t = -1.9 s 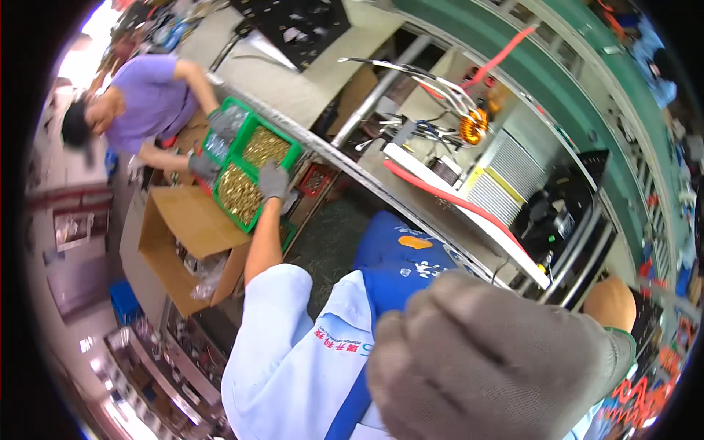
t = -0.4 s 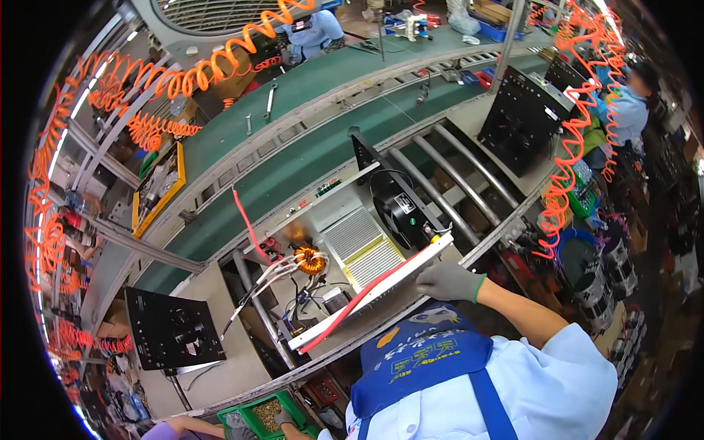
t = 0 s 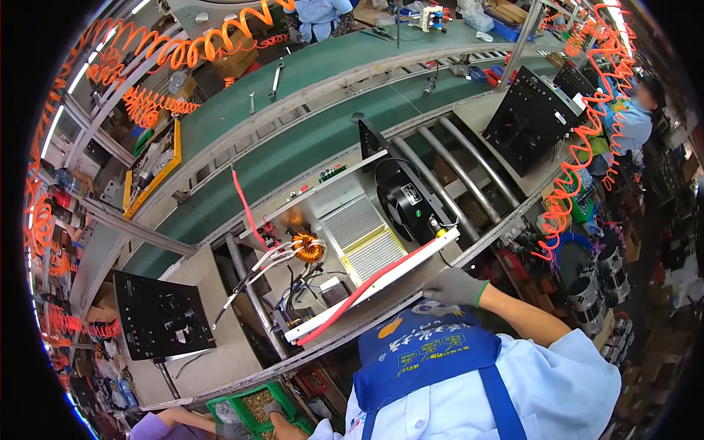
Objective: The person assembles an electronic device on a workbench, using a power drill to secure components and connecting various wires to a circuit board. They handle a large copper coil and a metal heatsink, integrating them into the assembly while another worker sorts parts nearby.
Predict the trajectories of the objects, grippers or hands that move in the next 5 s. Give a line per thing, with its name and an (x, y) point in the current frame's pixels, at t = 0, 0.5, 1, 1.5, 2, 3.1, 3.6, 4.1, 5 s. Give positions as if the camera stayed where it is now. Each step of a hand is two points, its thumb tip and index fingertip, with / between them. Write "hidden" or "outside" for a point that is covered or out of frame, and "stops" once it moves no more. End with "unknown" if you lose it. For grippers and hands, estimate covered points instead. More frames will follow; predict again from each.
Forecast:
silver pneumatic screwdriver: hidden hidden hidden (518, 252) (521, 243) (441, 181) (419, 178) (413, 183) (411, 184)
left hand: (276, 392)/(278, 389) (275, 393)/(278, 389) (247, 375)/(251, 372) (247, 338)/(246, 330) (381, 213)/(380, 216) (396, 162)/(398, 168) (379, 175)/(358, 171) (361, 185)/(356, 178) (367, 184)/(357, 179)
right hand: (428, 294)/(430, 292) (440, 303)/(443, 303) (490, 269)/(495, 268) (500, 258)/(501, 258) (537, 249)/(531, 247) (456, 186)/(447, 186) (432, 181)/(429, 174) (424, 183)/(421, 177) (421, 184)/(416, 177)

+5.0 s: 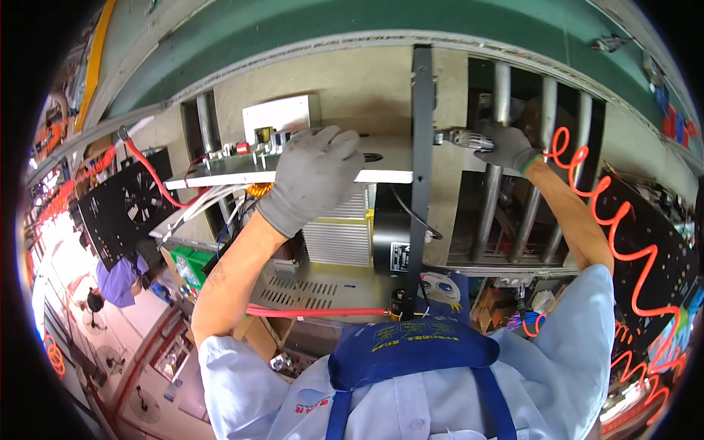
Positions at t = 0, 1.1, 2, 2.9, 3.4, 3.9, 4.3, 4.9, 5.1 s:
silver pneumatic screwdriver: (470, 140) (478, 259) (503, 198) (503, 162) (527, 188) hidden hidden hidden hidden
open metal chassis with copper coil, heatsink and fan: (336, 220) (309, 250) (339, 217) (336, 217) (331, 204) (330, 212) (322, 199) stops
long black cable: (429, 271) (429, 271) (429, 271) (429, 271) (429, 271) (429, 271) (429, 271) (413, 254) (433, 254)
short black fan wire with white plug: (414, 214) (414, 214) (414, 214) (414, 214) (414, 214) (427, 205) (438, 196) (394, 170) (352, 145)
left hand: (360, 183)/(348, 166) (414, 239)/(423, 224) (366, 154)/(361, 141) (372, 139)/(358, 153) (367, 138)/(356, 128) (436, 221)/(434, 210) (416, 221)/(434, 207) (374, 183)/(376, 165) (346, 154)/(348, 145)
right hand: (481, 154)/(485, 134) (473, 288)/(493, 264) (506, 235)/(523, 209) (519, 188)/(528, 153) (533, 217)/(544, 193) (501, 291)/(508, 279) (499, 270)/(500, 265) (411, 267)/(407, 252) (435, 262)/(439, 238)

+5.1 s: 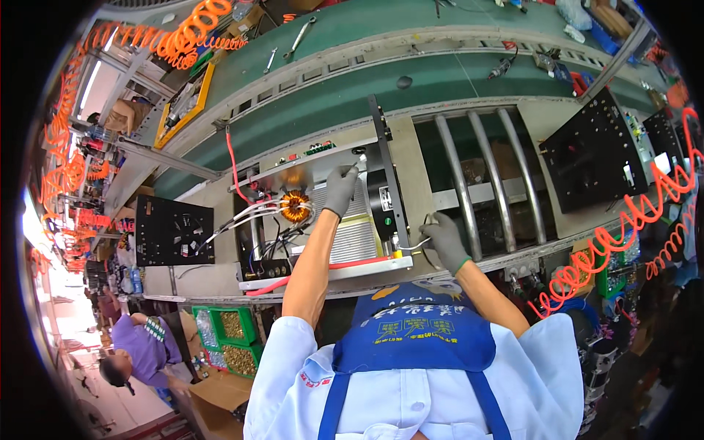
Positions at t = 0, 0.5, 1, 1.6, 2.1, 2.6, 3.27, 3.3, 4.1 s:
long black cable: (427, 236) (489, 219) (401, 195) (395, 197) (419, 201) (411, 190) (384, 185) (381, 186) (385, 197)
short black fan wire with white plug: (356, 163) (369, 155) (367, 155) (362, 160) hidden hidden hidden hidden hidden
left hand: (353, 168)/(355, 169) (369, 157)/(376, 161) (368, 150)/(373, 155) (356, 161)/(367, 164) (371, 159)/(379, 161) (370, 158)/(371, 161) (268, 194)/(264, 193) (270, 192)/(266, 191) (252, 179)/(249, 169)
right hand: (425, 227)/(425, 217) (521, 162)/(512, 154) (397, 197)/(396, 191) (382, 196)/(383, 191) (366, 137)/(362, 129) (373, 130)/(375, 129) (344, 131)/(337, 119) (337, 142)/(329, 132) (317, 248)/(319, 235)

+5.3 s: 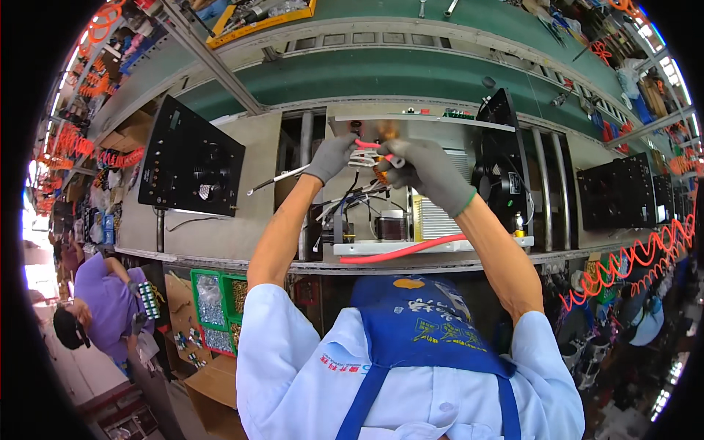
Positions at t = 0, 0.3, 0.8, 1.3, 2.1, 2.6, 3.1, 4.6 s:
short red cable with ring lug: (372, 146) (366, 172) (352, 174) (351, 179) (345, 175) (342, 176) (346, 181) (337, 180)
left hand: (356, 146)/(356, 139) (356, 143)/(359, 138) (353, 136)/(356, 132) (354, 141)/(357, 135) (360, 147)/(361, 130) (359, 146)/(358, 133) (342, 165)/(343, 156) (337, 165)/(338, 154)
right hand: (394, 146)/(381, 148) (378, 188)/(366, 189) (353, 215)/(361, 226) (353, 222)/(360, 232) (346, 219)/(351, 225) (341, 219)/(347, 221) (348, 238)/(350, 234) (340, 168)/(348, 161)

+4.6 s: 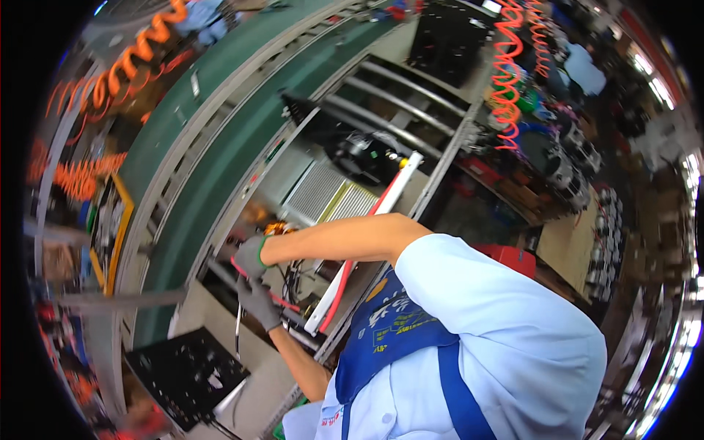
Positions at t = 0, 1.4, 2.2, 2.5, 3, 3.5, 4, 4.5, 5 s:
brass nut: hidden hidden hidden hidden (516, 63) (446, 113) (524, 106) (502, 115) hidden
left hand: (253, 277)/(247, 270) (315, 248)/(307, 266) (318, 242)/(314, 259) (326, 241)/(324, 250) (260, 288)/(254, 290) (275, 299)/(265, 296) (261, 315)/(249, 324) (288, 306)/(284, 316) (292, 304)/(294, 311)
right hand: (255, 279)/(255, 268) (502, 121)/(501, 122) (502, 122)/(503, 124) (508, 119)/(509, 118) (514, 62)/(507, 59) (453, 108)/(445, 106) (527, 103)/(525, 105) (505, 112)/(505, 113) (487, 109)/(484, 109)

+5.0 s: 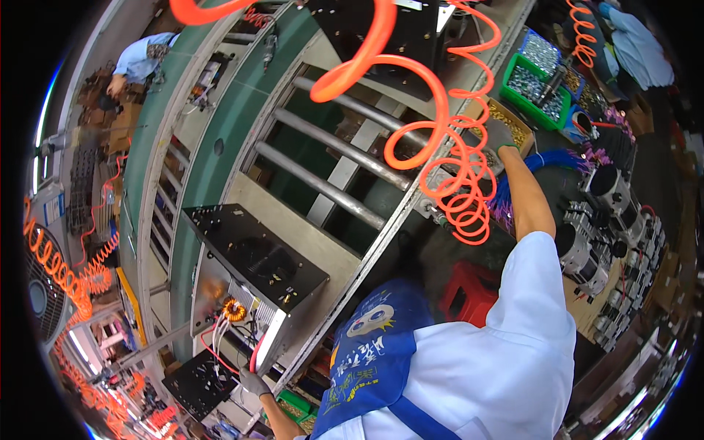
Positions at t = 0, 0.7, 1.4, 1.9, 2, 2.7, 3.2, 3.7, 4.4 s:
left hand: (241, 367)/(247, 366) (234, 373)/(233, 373) (234, 350)/(241, 346) stops
right hand: (485, 128)/(483, 126) (550, 99)/(558, 99) (249, 370)/(251, 364) (254, 371)/(256, 364) (255, 369)/(259, 362) stops

